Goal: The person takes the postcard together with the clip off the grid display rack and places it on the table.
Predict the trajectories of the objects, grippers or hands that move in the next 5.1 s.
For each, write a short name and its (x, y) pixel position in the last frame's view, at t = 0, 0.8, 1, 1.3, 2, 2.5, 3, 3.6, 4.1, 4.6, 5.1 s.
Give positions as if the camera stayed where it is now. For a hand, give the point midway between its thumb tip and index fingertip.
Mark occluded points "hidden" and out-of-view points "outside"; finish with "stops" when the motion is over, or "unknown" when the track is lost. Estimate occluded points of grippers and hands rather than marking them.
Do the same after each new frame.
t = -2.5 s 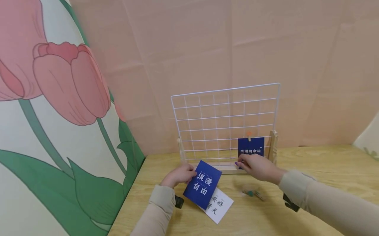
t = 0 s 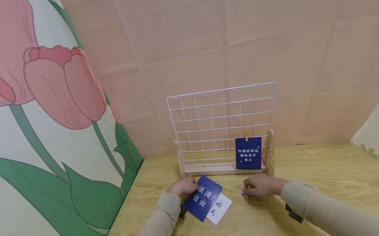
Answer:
blue postcard with four large characters: (203, 198) (205, 200) (205, 201) (205, 201) (212, 200) stops
left hand: (203, 189) (206, 187) (207, 184) (211, 179) (225, 166) (232, 164) (239, 161) (242, 159) (245, 157) (246, 156) (245, 162)
right hand: (253, 193) (254, 193) (253, 190) (252, 181) (254, 146) (254, 136) (255, 134) (253, 133) stops

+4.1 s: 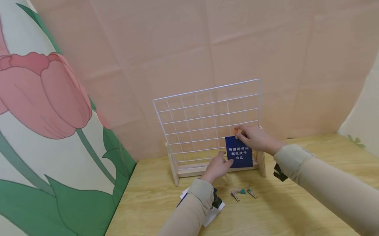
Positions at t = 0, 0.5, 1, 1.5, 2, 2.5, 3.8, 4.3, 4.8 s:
blue postcard with three lines of text: (239, 152) (239, 151) (239, 155) (239, 154) (239, 156) (234, 159) (215, 173) (213, 181) (212, 186)
wooden clip with orange decoration: (236, 133) (236, 134) (236, 136) (236, 137) (236, 138) (237, 139) (233, 153) (233, 163) (236, 174)
left hand: (236, 156) (237, 154) (237, 161) (237, 159) (236, 160) (230, 163) (211, 175) (209, 182) (208, 185)
right hand: (242, 132) (243, 132) (242, 135) (242, 136) (242, 135) (242, 136) (241, 153) (240, 162) (242, 173)

